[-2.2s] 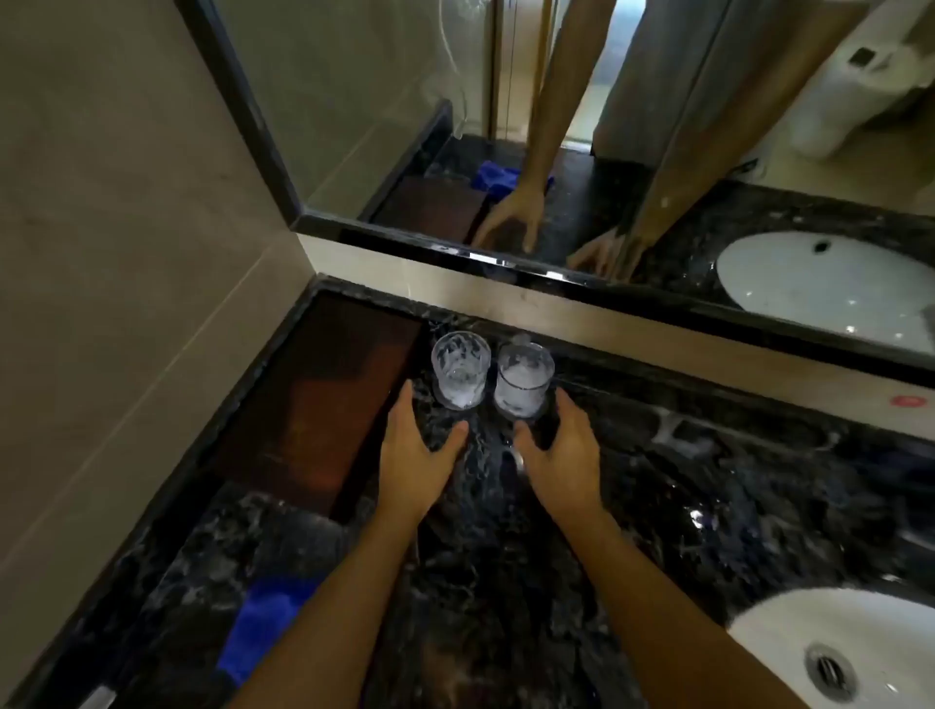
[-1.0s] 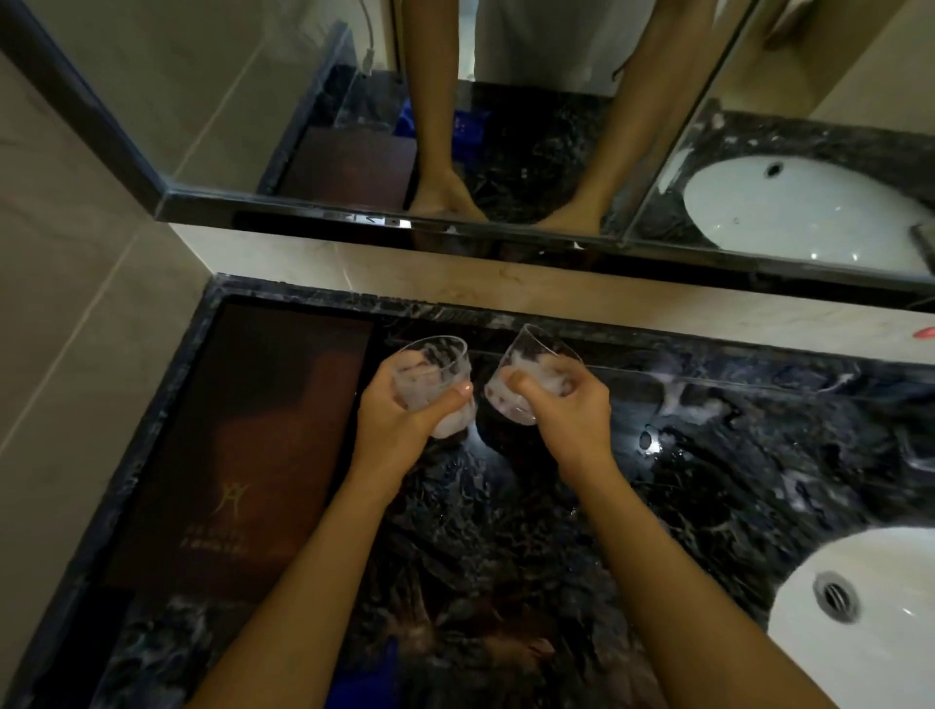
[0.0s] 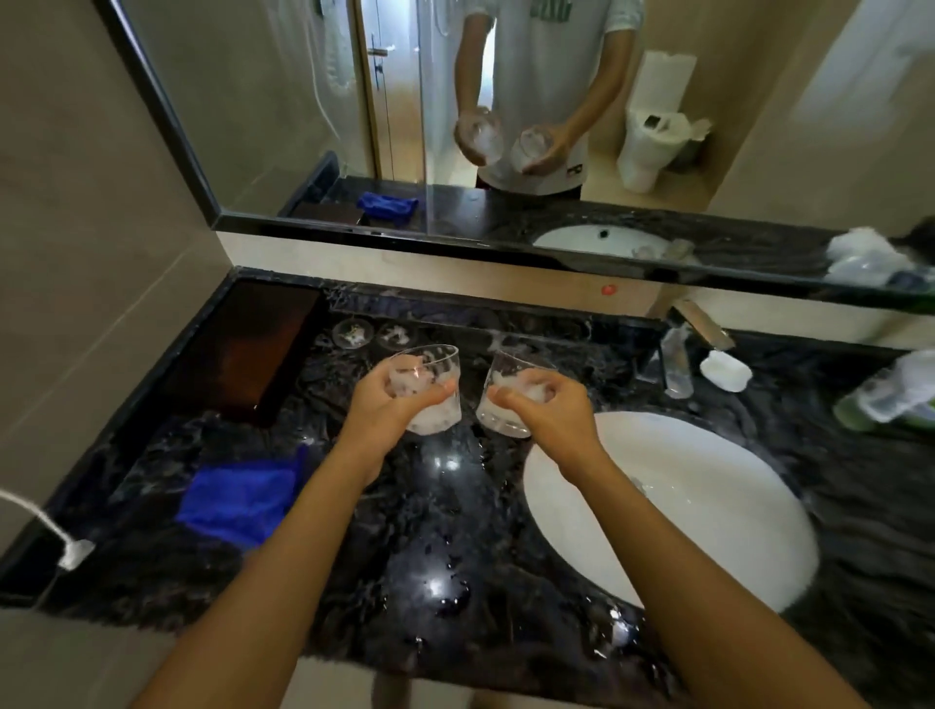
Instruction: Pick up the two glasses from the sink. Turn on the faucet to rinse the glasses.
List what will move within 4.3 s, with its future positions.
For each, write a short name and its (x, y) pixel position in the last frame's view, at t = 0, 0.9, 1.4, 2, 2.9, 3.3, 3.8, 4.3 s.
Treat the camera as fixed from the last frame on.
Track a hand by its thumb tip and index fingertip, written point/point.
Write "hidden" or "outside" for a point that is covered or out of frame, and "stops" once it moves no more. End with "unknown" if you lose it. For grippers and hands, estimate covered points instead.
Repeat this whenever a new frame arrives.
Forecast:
clear drinking glass: (425, 389) (601, 568) (649, 625) (646, 640) stops
clear drinking glass: (513, 395) (694, 586) (746, 628) (776, 648) (790, 647) (783, 655) stops
left hand: (449, 385)/(428, 365) (641, 597)/(594, 532) (694, 658)/(639, 604) (694, 669)/(636, 622) (706, 672)/(633, 603) (717, 601)/(669, 543) (660, 464)/(620, 417) (620, 399)/(595, 367)
right hand: (492, 394)/(514, 386) (675, 608)/(711, 566) (739, 665)/(772, 623) (776, 679)/(814, 637) (803, 686)/(841, 634) (843, 609)/(851, 573) (766, 432)/(766, 415) (714, 349)/(709, 351)

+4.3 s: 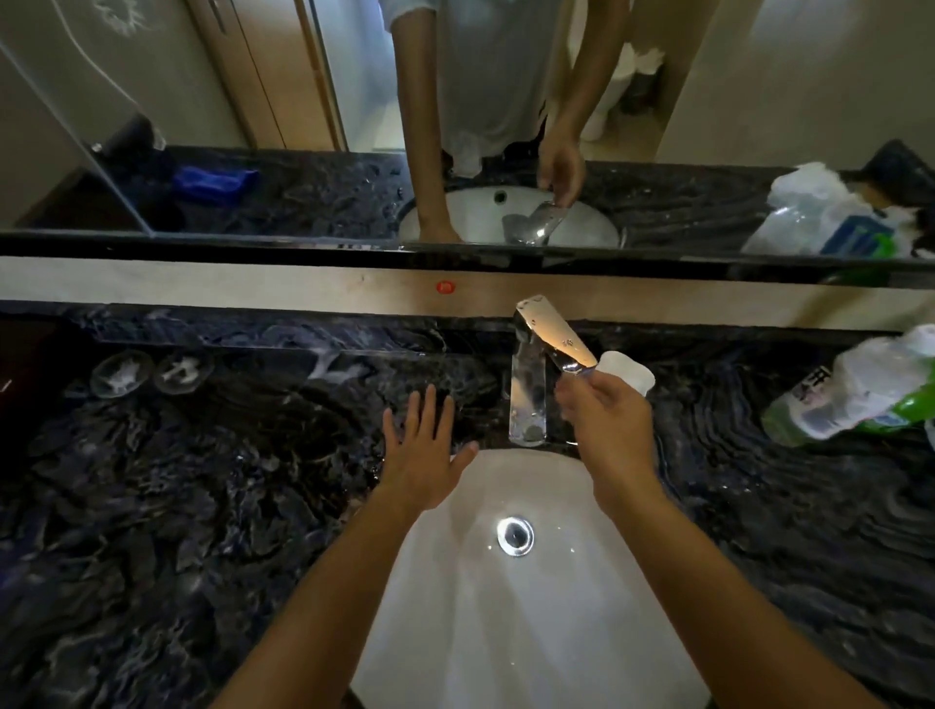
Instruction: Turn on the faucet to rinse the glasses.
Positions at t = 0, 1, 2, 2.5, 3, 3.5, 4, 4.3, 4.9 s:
clear drinking glass: outside outside outside (589, 575) (520, 470) (509, 463) (509, 462) (505, 466) (496, 482)
left hand: (473, 438)/(446, 392) (477, 451)/(450, 404) outside outside/(548, 656) outside/(540, 677) outside/(535, 677) outside/(537, 693) stops
right hand: (566, 377)/(566, 375) (568, 393)/(575, 368) outside (578, 669)/(604, 586) (504, 520)/(530, 466) (496, 513)/(518, 461) (501, 514)/(517, 458) (502, 517)/(515, 459) (506, 533)/(508, 470)

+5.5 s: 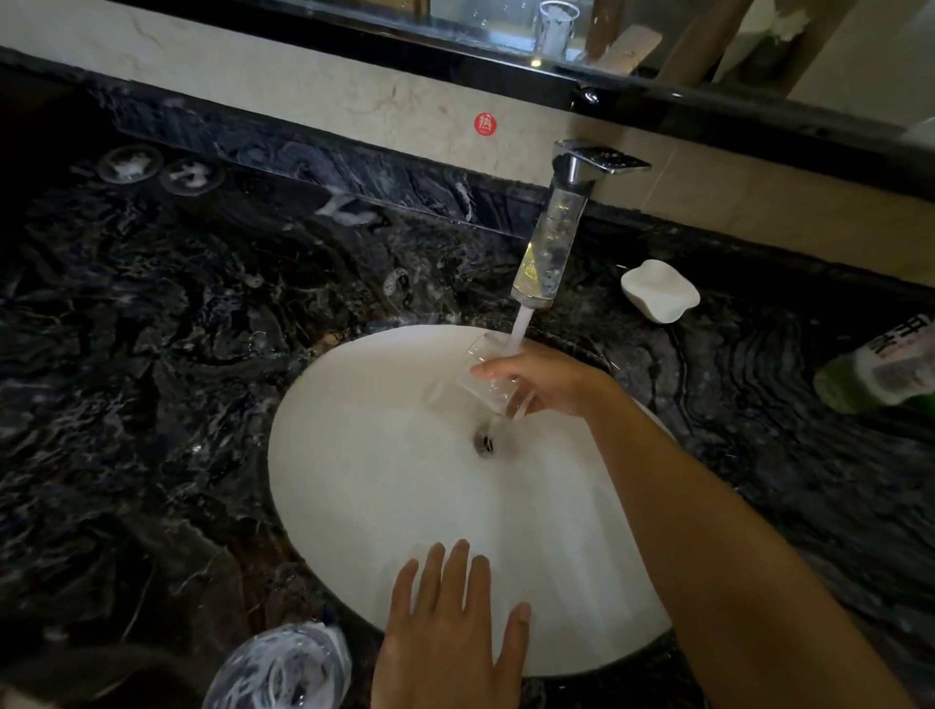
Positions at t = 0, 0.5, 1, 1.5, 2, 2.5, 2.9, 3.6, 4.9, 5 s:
left hand: (513, 614)/(469, 585) (515, 598)/(466, 593) (515, 595)/(469, 595) (512, 593)/(468, 596) (513, 619)/(469, 598) (515, 614)/(466, 596) (518, 596)/(471, 592) (519, 601)/(472, 595) (514, 574)/(475, 595) (513, 567)/(475, 596)
right hand: (471, 378)/(477, 370) (507, 336)/(482, 367) (471, 359)/(468, 374) (465, 400)/(478, 360) (480, 398)/(518, 352) (471, 387)/(521, 348) (466, 387)/(519, 355) (492, 374)/(496, 379) (495, 348)/(483, 362) (482, 345)/(481, 360)

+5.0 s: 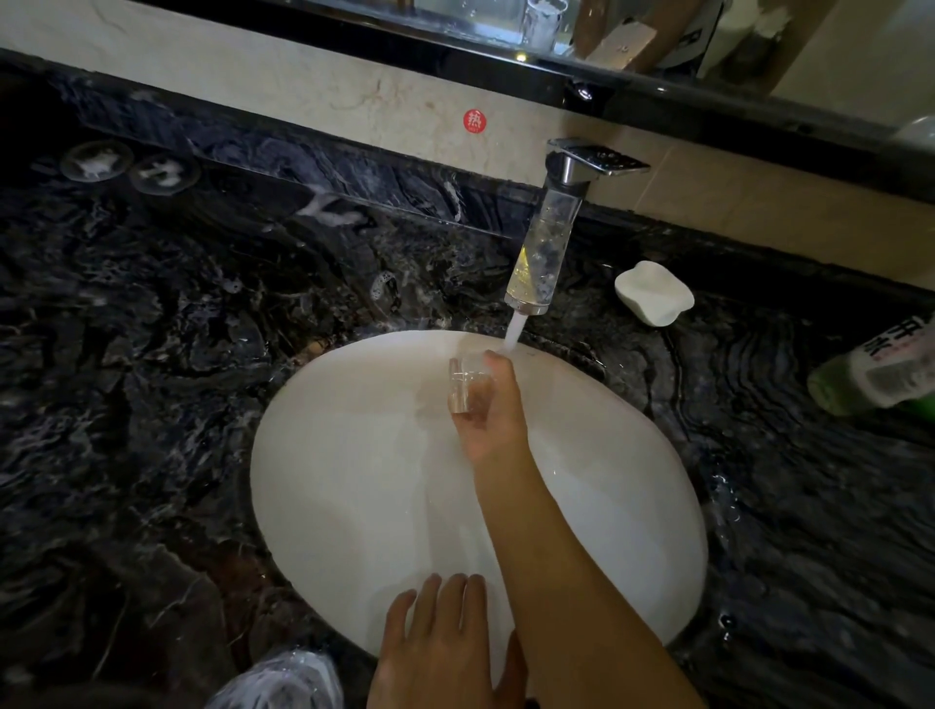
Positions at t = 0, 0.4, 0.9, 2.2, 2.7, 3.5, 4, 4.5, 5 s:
clear drinking glass: (473, 383) (484, 381) (487, 367) (484, 383) (506, 345) (506, 363) (531, 463) (594, 536) (614, 647)
left hand: (511, 585)/(471, 612) (522, 603)/(474, 619) (516, 645)/(468, 621) (520, 606)/(473, 623) (518, 648)/(472, 626) (519, 607)/(468, 618) (514, 643)/(471, 621) (517, 635)/(476, 604) (519, 639)/(475, 593)
right hand: (474, 351)/(473, 365) (453, 365)/(489, 355) (453, 387)/(493, 350) (495, 397)/(468, 367) (516, 339)/(487, 314) (467, 374)/(506, 346) (500, 499)/(523, 442) (558, 582)/(585, 513) outside/(628, 645)

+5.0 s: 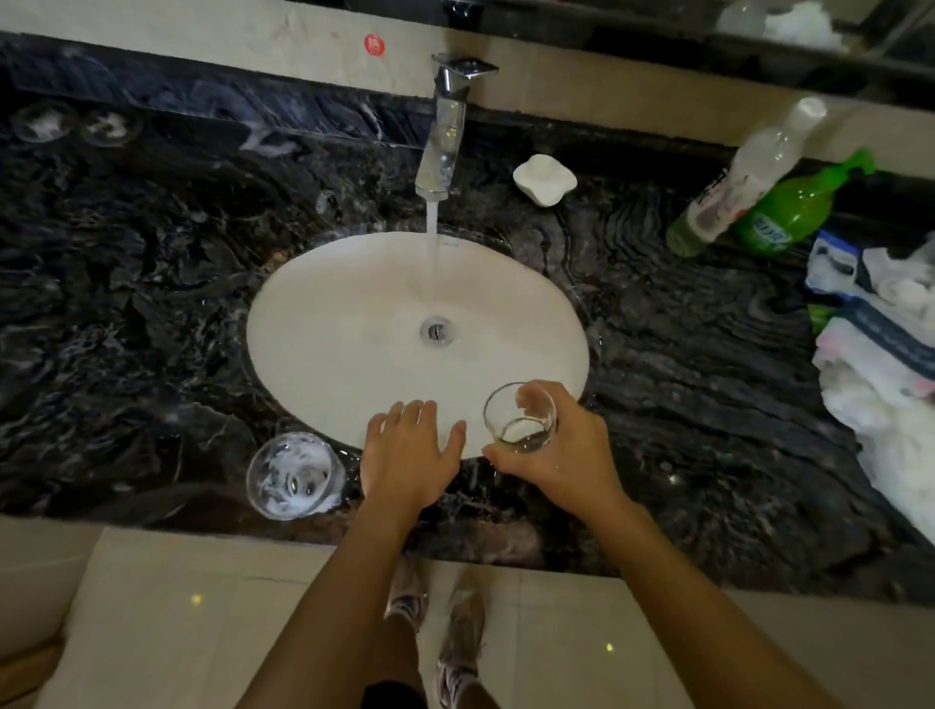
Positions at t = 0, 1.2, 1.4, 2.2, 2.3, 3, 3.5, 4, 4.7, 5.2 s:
clear drinking glass: (297, 475) (297, 475) (297, 475) (430, 339) (438, 310) (438, 247) (434, 237) (444, 239) (452, 265) (434, 258)
clear drinking glass: (520, 418) (541, 470) stops
left hand: (457, 423)/(429, 410) (283, 378)/(281, 346) (233, 378)/(233, 349) (335, 390)/(338, 360) (340, 391)/(338, 364) (343, 396)/(332, 370) (342, 398)/(328, 378) stops
right hand: (485, 455)/(518, 400) (366, 534)/(406, 450) (258, 551)/(349, 432) (375, 351)/(426, 319) (389, 319)/(442, 288) (403, 270)/(444, 230) (395, 247)/(448, 213) (393, 241)/(452, 218) (429, 291)/(452, 282) (432, 223)/(432, 238)

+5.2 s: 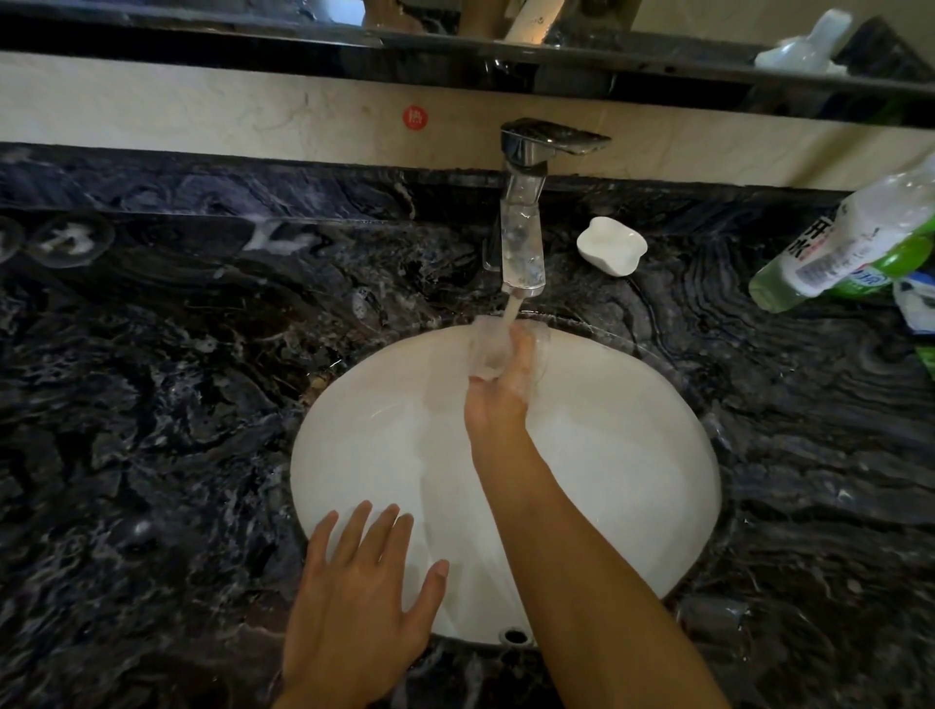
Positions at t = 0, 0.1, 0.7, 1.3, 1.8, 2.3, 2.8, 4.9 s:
clear drinking glass: (500, 351) (496, 348) (500, 349) (502, 351) (505, 324) (489, 321) (503, 327) hidden
right hand: (505, 317)/(498, 330) (512, 316)/(501, 332) (540, 336)/(508, 349) (537, 350)/(535, 350) (471, 317)/(525, 309) (452, 345)/(503, 294) (465, 349)/(519, 296) unknown

